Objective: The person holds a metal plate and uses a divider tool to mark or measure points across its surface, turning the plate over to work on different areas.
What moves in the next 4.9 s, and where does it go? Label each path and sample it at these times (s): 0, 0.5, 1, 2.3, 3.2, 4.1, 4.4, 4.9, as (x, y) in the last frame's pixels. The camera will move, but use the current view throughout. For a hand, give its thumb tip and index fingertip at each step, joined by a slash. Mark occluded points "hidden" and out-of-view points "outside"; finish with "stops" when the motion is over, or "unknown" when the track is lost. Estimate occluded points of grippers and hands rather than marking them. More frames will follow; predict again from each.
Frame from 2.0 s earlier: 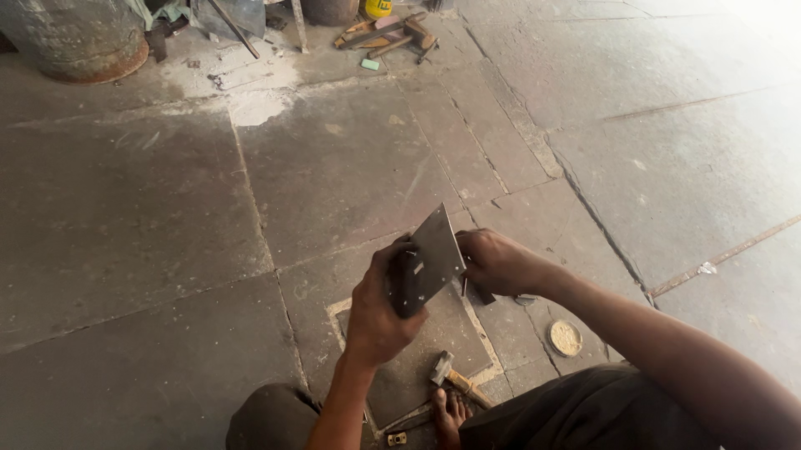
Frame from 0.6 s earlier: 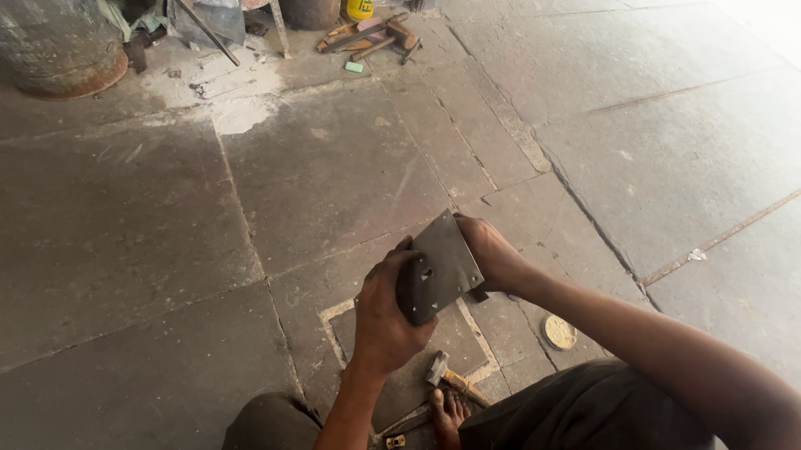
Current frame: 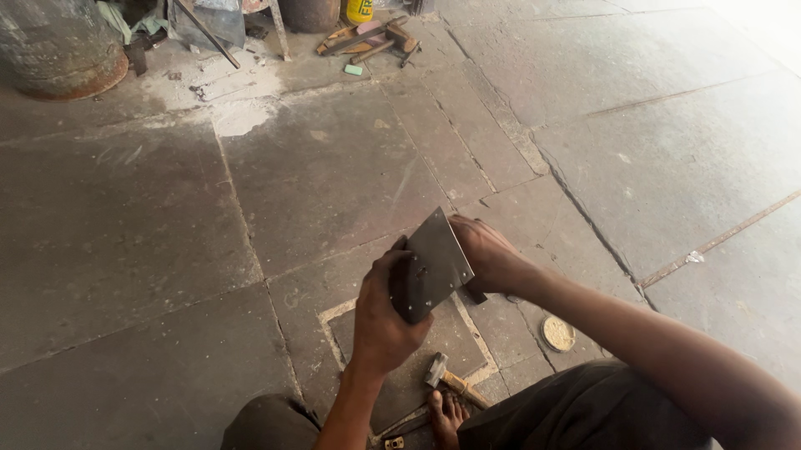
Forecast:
rectangular metal plate with holes: (431, 266) (419, 267) (421, 265) (369, 259) (383, 245) (381, 338) (375, 323) (370, 318)
small T-handled tap wrench: hidden (457, 273) hidden (431, 241) (408, 274) (399, 345) (390, 332) (377, 323)
left hand: (427, 307)/(403, 248) (418, 307)/(400, 253) (417, 306)/(403, 254) (364, 255)/(366, 259) (379, 259)/(380, 269) (392, 324)/(383, 329) (381, 304)/(369, 309) (374, 297)/(364, 304)
right hand: (439, 265)/(428, 235) (445, 269)/(437, 260) (454, 276)/(442, 244) (428, 250)/(430, 244) (418, 293)/(405, 267) (378, 341)/(379, 341) (372, 317)/(383, 306) (372, 338)/(352, 317)

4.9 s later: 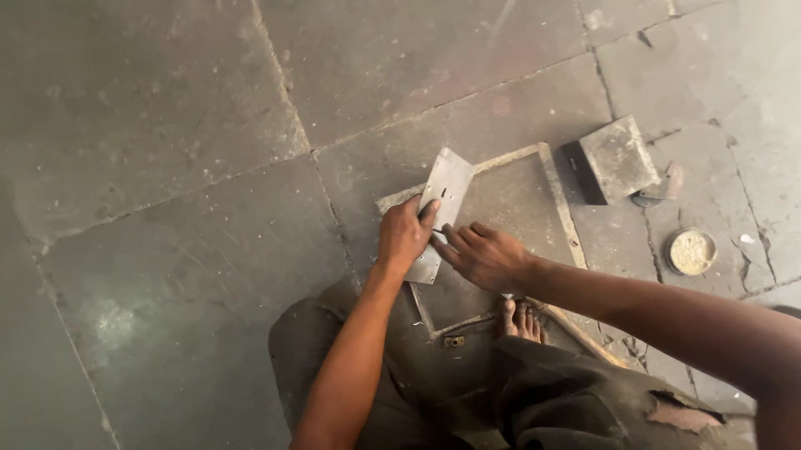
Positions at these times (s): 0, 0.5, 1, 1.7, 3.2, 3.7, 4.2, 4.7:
rectangular metal plate with holes: (439, 215) (442, 211) (432, 211) (432, 210) (428, 213) (455, 210) (450, 203) (452, 202)
small T-handled tap wrench: (448, 235) (461, 233) (442, 231) (436, 225) (466, 227) (487, 230) (485, 225) (490, 228)
left hand: (448, 190)/(434, 194) (446, 189)/(435, 194) (441, 187)/(427, 189) (436, 187)/(422, 190) (428, 192)/(418, 201) (451, 213)/(461, 217) (462, 229)/(468, 218) (463, 242)/(458, 202)
right hand: (440, 252)/(416, 224) (443, 229)/(438, 226) (433, 247)/(423, 220) (421, 254)/(408, 215) (485, 220)/(490, 197) (509, 197)/(478, 217) (510, 229)/(507, 220) (513, 220)/(503, 218)

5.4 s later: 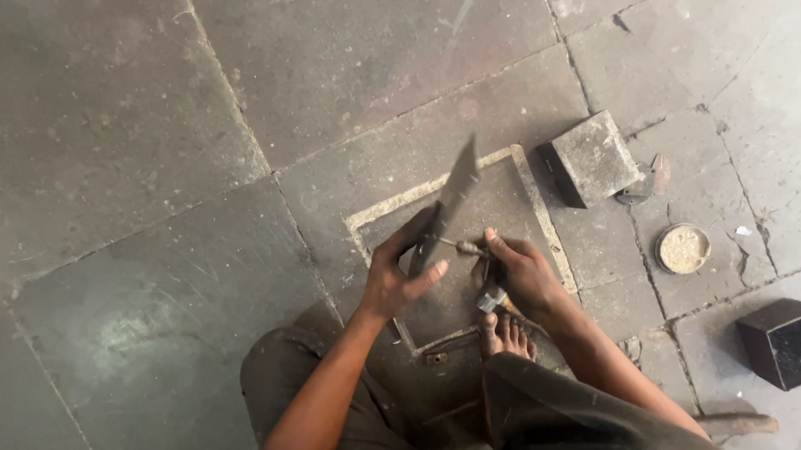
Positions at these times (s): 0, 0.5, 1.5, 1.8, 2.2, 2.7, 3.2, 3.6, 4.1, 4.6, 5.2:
rectangular metal plate with holes: (444, 210) (449, 212) (433, 213) (449, 212) (424, 210) (425, 214) (426, 213) (420, 215) (421, 212) (444, 214) (429, 221)
left hand: (438, 264)/(426, 211) (443, 265)/(433, 217) (440, 257)/(424, 229) (445, 267)/(428, 235) (431, 254)/(416, 228) (435, 250)/(421, 223) stops
right hand: (491, 230)/(468, 242) (495, 234)/(475, 244) (496, 236)/(495, 241) (492, 240)/(486, 257) (490, 263)/(490, 239) (495, 237)/(488, 246) (497, 238)/(492, 245) (490, 270)/(496, 241) (488, 246)/(486, 243) (492, 230)/(482, 245) (485, 232)/(479, 252)

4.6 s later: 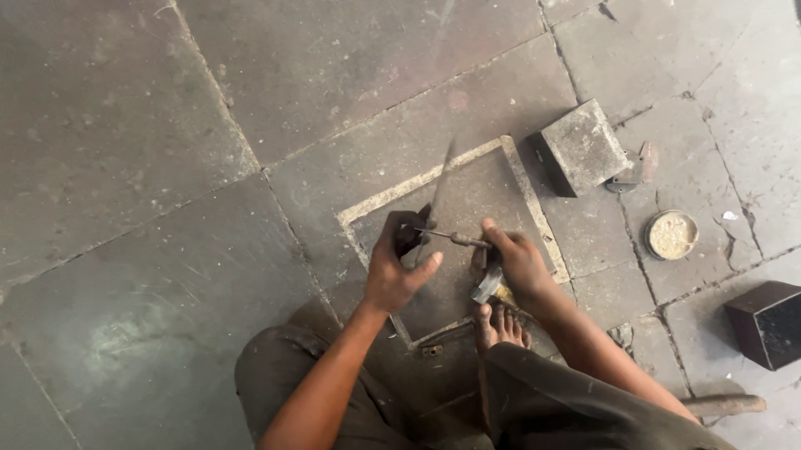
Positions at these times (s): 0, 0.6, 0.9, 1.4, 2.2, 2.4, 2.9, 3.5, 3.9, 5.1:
rectangular metal plate with holes: (436, 206) (421, 214) (420, 211) (412, 208) (400, 206) (446, 218) (420, 208) (431, 202) (417, 210) (527, 186)
small T-handled tap wrench: (461, 239) (453, 239) (454, 239) (449, 236) (441, 225) (453, 250) (451, 236) (453, 238) (450, 234) (517, 229)
left hand: (436, 254)/(420, 223) (429, 249)/(415, 220) (429, 254)/(413, 221) (424, 254)/(410, 217) (414, 245)/(407, 211) (438, 263)/(427, 232) (429, 255)/(413, 222) (431, 254)/(414, 220) (429, 253)/(412, 222) (476, 264)/(446, 211)
right hand: (484, 222)/(475, 237) (477, 224)/(471, 244) (486, 211)/(472, 242) (473, 212)/(475, 225) (472, 256)/(486, 221) (456, 242)/(466, 234) (474, 208)/(464, 241) (475, 213)/(462, 240) (468, 211)/(471, 220) (511, 220)/(492, 197)

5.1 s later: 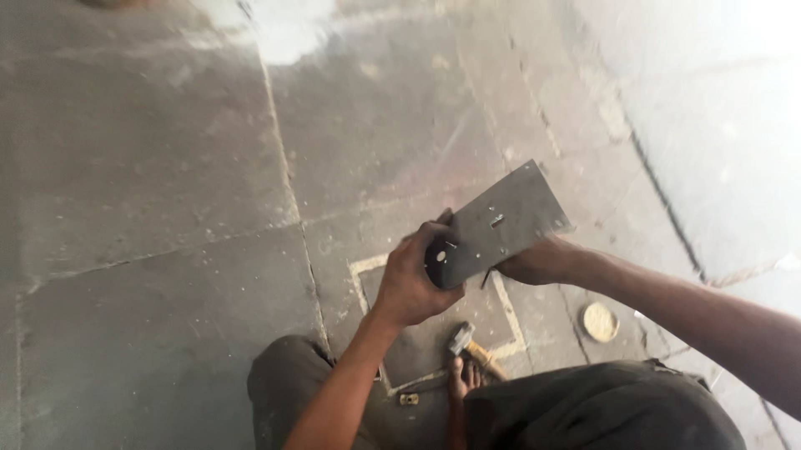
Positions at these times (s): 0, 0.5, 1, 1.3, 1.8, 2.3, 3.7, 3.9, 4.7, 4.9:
rectangular metal plate with holes: (496, 226) (521, 218) (523, 247) (517, 239) (511, 232) (514, 235) (500, 229) (504, 229) (487, 227) (485, 224)
small T-handled tap wrench: (488, 273) (527, 257) (528, 290) hidden hidden hidden hidden hidden (508, 279) (491, 259)
left hand: (462, 279)/(447, 236) (506, 287)/(478, 237) (495, 303)/(479, 260) (509, 312)/(475, 239) (505, 303)/(462, 242) (508, 308)/(469, 244) (489, 292)/(458, 247) (490, 293)/(461, 248) (480, 288)/(451, 244) (478, 285)/(448, 242)
right hand: (484, 265)/(472, 250) (514, 272)/(517, 251) (499, 282)/(494, 255) (495, 276)/(487, 254) (490, 260)/(481, 247) (489, 261)/(486, 247) (482, 274)/(470, 252) (483, 276)/(473, 254) (474, 274)/(470, 254) (478, 277)/(493, 262)

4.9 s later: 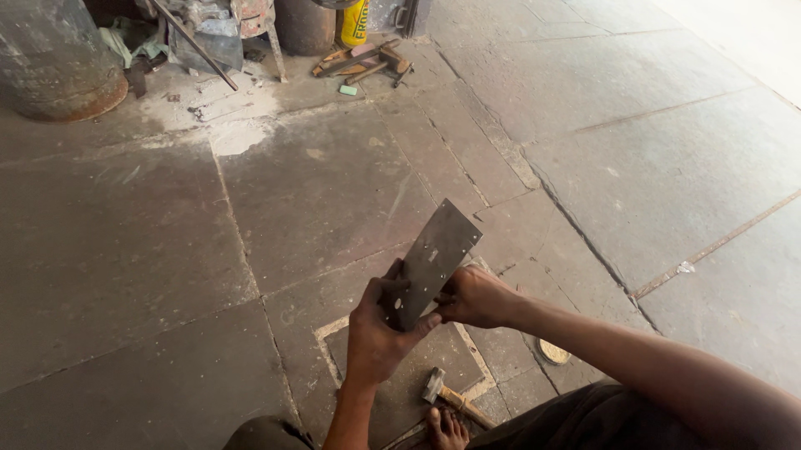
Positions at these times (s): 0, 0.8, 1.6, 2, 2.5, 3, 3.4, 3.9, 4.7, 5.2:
rectangular metal plate with holes: (433, 262) (431, 264) (420, 312) (438, 289) (408, 328) (403, 320) (402, 332) (402, 314) (395, 303) (392, 317)
small T-handled tap wrench: (446, 297) (448, 287) (443, 278) (461, 255) (419, 262) (414, 289) (423, 280) (412, 280) (413, 273) (410, 286)
left hand: (436, 317)/(405, 284) (438, 310)/(406, 284) (391, 288)/(385, 291) (379, 286)/(395, 278) (390, 289)/(396, 287) (400, 297)/(399, 295) (394, 290)/(390, 292) (399, 288)/(396, 284) (390, 281)/(384, 284) (392, 293)/(388, 293)
right hand: (437, 315)/(448, 301) (433, 312)/(452, 287) (433, 288)/(434, 271) (441, 264)/(448, 253) (432, 278)/(415, 259) (436, 303)/(417, 284) (429, 286)/(412, 243) (415, 291)/(415, 290) (416, 268)/(415, 263) (409, 303)/(403, 275)

